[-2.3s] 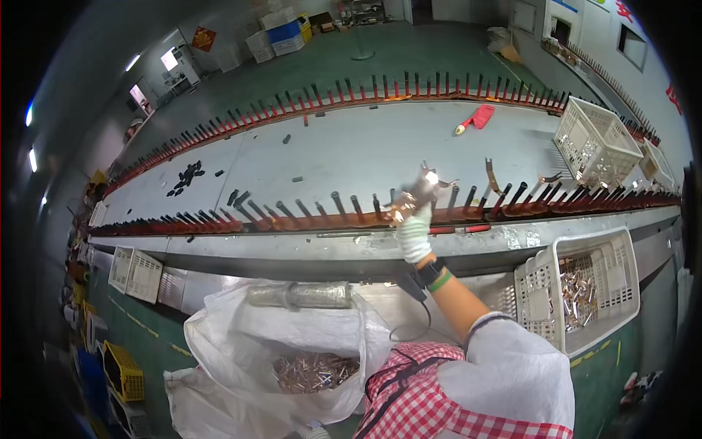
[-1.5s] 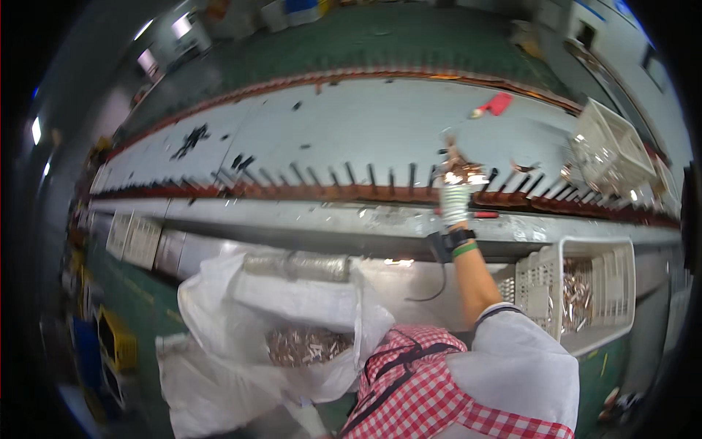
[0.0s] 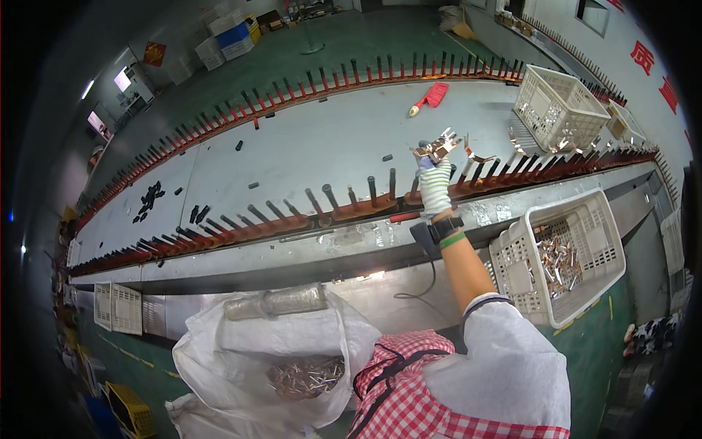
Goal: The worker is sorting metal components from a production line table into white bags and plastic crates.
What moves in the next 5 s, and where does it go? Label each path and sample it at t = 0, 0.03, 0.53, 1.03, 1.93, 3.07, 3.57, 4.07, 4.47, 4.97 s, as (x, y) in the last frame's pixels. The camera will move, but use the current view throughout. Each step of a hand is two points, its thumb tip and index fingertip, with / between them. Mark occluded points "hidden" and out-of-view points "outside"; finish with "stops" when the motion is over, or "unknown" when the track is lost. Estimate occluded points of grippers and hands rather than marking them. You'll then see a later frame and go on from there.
bunch of copper metal clips: (437, 147) (444, 148) (471, 164) (477, 158) (342, 256) hidden hidden hidden hidden hidden
bunch of copper metal clips: hidden hidden hidden hidden hidden (465, 160) (486, 153) (501, 161) (376, 230) hidden
left hand: (306, 427)/(286, 425) (306, 427)/(286, 425) (303, 427)/(285, 426) (310, 436)/(290, 433) (319, 436)/(297, 437) (309, 430)/(286, 427) (307, 423)/(283, 418) (310, 434)/(288, 431) (321, 438)/(300, 437) (322, 438)/outside
right hand: (420, 156)/(425, 147) (426, 158)/(431, 150) (447, 161)/(457, 153) (460, 165)/(468, 145) (349, 289)/(334, 279) (452, 165)/(454, 159) (477, 161)/(483, 153) (493, 165)/(494, 157) (363, 258)/(354, 243) (389, 260)/(386, 255)

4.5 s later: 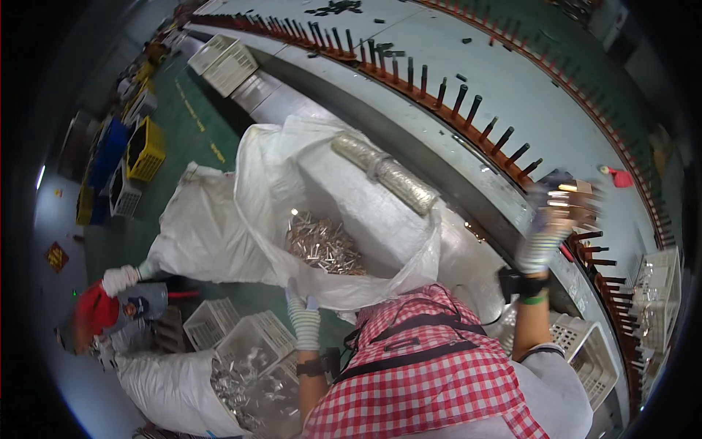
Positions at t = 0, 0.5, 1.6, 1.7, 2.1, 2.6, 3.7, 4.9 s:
bunch of copper metal clips: hidden hidden (640, 280) (634, 288) (627, 285) (448, 230) hidden hidden
bunch of copper metal clips: hidden hidden hidden hidden hidden hidden (628, 252) (594, 235)
left hand: (310, 297)/(293, 280) (309, 299)/(290, 281) (316, 285)/(299, 263) (321, 281)/(304, 259) (345, 267)/(326, 244) (314, 308)/(297, 288) (324, 297)/(306, 276) (322, 306)/(304, 287)
right hand: (545, 205)/(544, 189) (524, 227)/(523, 221) (633, 268)/(633, 267) (633, 280)/(632, 280) (625, 270)/(625, 269) (479, 249)/(480, 225) (622, 242)/(625, 241) (578, 253)/(580, 240)

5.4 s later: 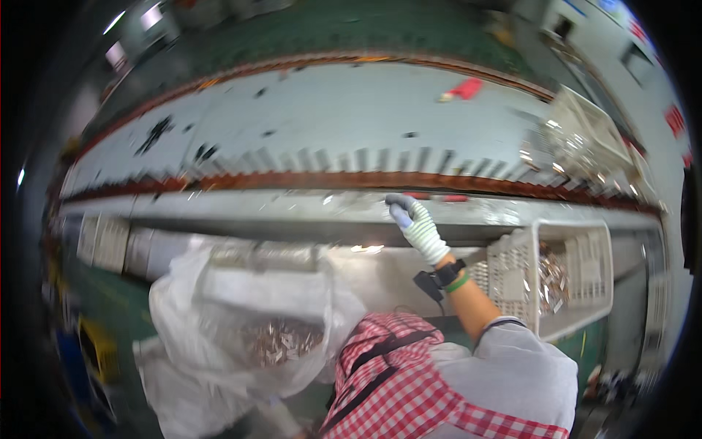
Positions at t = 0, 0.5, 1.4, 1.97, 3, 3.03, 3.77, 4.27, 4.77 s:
bunch of copper metal clips: hidden hidden hidden hidden hidden hidden (483, 147) (511, 151) (506, 160)
left hand: (272, 390)/(249, 387) (268, 382)/(245, 374) (274, 377)/(252, 370) (280, 377)/(258, 373) (281, 388)/(263, 380) (280, 391)/(262, 382) (281, 382)/(257, 373) (293, 391)/(268, 382) (300, 391)/(272, 380)
right hand: (401, 211)/(398, 202) (505, 152)/(510, 150) (495, 170)/(493, 161) (394, 221)/(384, 207) (418, 213)/(416, 207) (420, 209)/(419, 201) (476, 162)/(482, 157) (490, 154)/(501, 153) (506, 158)/(508, 152)

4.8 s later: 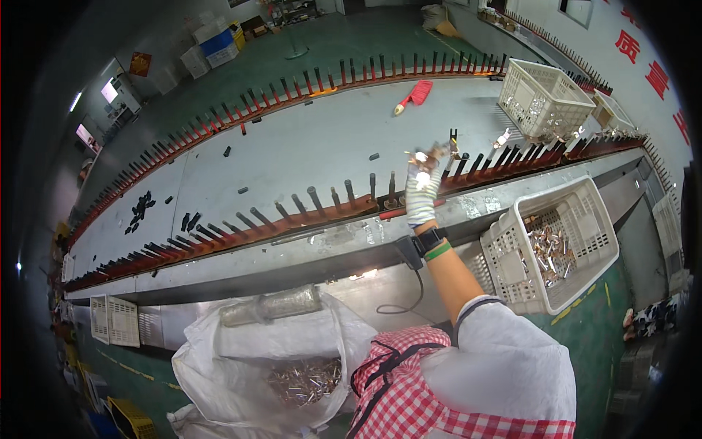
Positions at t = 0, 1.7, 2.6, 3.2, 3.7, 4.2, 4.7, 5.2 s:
bunch of copper metal clips: (426, 162) (292, 341) hidden hidden hidden hidden hidden hidden
bunch of copper metal clips: hidden hidden (396, 161) (405, 159) (455, 148) (506, 135) hidden hidden
left hand: (306, 428)/(280, 425) (327, 437)/outside (316, 437)/(290, 434) outside/(292, 436) (318, 438)/(293, 438) (319, 436)/(296, 435) outside outside
right hand: (424, 161)/(426, 153) (309, 344)/(297, 339) (403, 180)/(404, 171) (398, 169)/(404, 164) (449, 154)/(455, 145) (489, 146)/(493, 133) (357, 375)/(332, 364) (425, 267)/(420, 259)

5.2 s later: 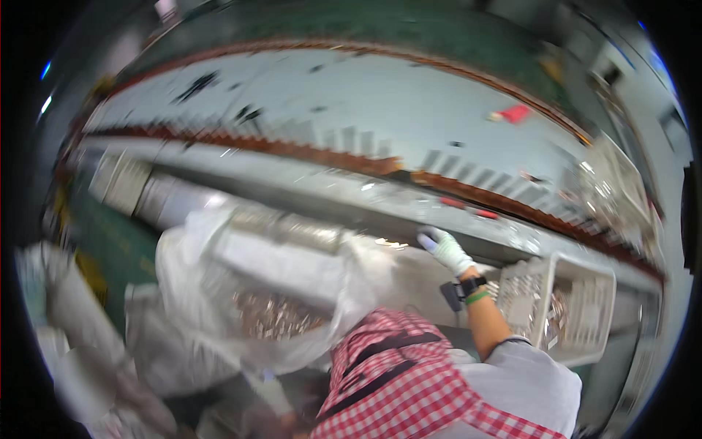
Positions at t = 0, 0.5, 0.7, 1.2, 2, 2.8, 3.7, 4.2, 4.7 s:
bunch of copper metal clips: hidden (508, 166) (494, 160) (512, 194) (535, 183) (311, 282) hidden hidden hidden
bunch of copper metal clips: hidden hidden hidden hidden hidden hidden (534, 168) (539, 187) (552, 208)
left hand: (267, 369)/(245, 360) (260, 358)/(236, 344) (259, 363)/(236, 349) (262, 363)/(237, 353) (259, 361)/(235, 346) (266, 370)/(245, 360) (259, 358)/(236, 344) (257, 355)/(233, 342) (265, 352)/(240, 343)
right hand: (424, 239)/(424, 232) (496, 169)/(498, 164) (491, 178)/(497, 169) (503, 184)/(510, 181) (519, 178)/(525, 174) (359, 280)/(338, 265) (529, 168)/(531, 170) (533, 189)/(535, 187) (538, 201)/(536, 201)

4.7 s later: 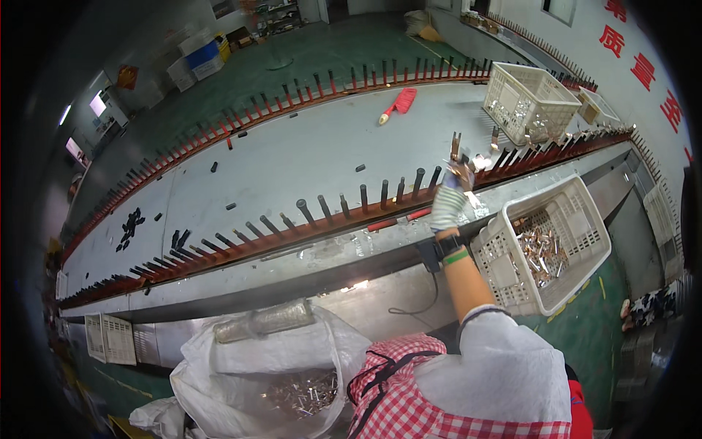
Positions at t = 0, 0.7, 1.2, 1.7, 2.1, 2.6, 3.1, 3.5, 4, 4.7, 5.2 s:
bunch of copper metal clips: (465, 172) (495, 173) (482, 140) (497, 143) (322, 336) hidden hidden hidden hidden hidden hidden
bunch of copper metal clips: hidden hidden hidden hidden hidden hidden (479, 144) (461, 138) (482, 130) (483, 137) (507, 134)
left hand: (300, 434)/(279, 437) outside (316, 435)/(291, 436) outside outside outside outside outside outside outside outside
right hand: (448, 176)/(447, 176) (480, 165)/(477, 163) (462, 155)/(463, 151) (463, 162)/(468, 169) (351, 336)/(332, 324) (397, 308)/(387, 300) (463, 183)/(460, 175) (451, 152)/(452, 141) (468, 140)/(475, 132) (468, 141)/(468, 139) (496, 144)/(502, 139)

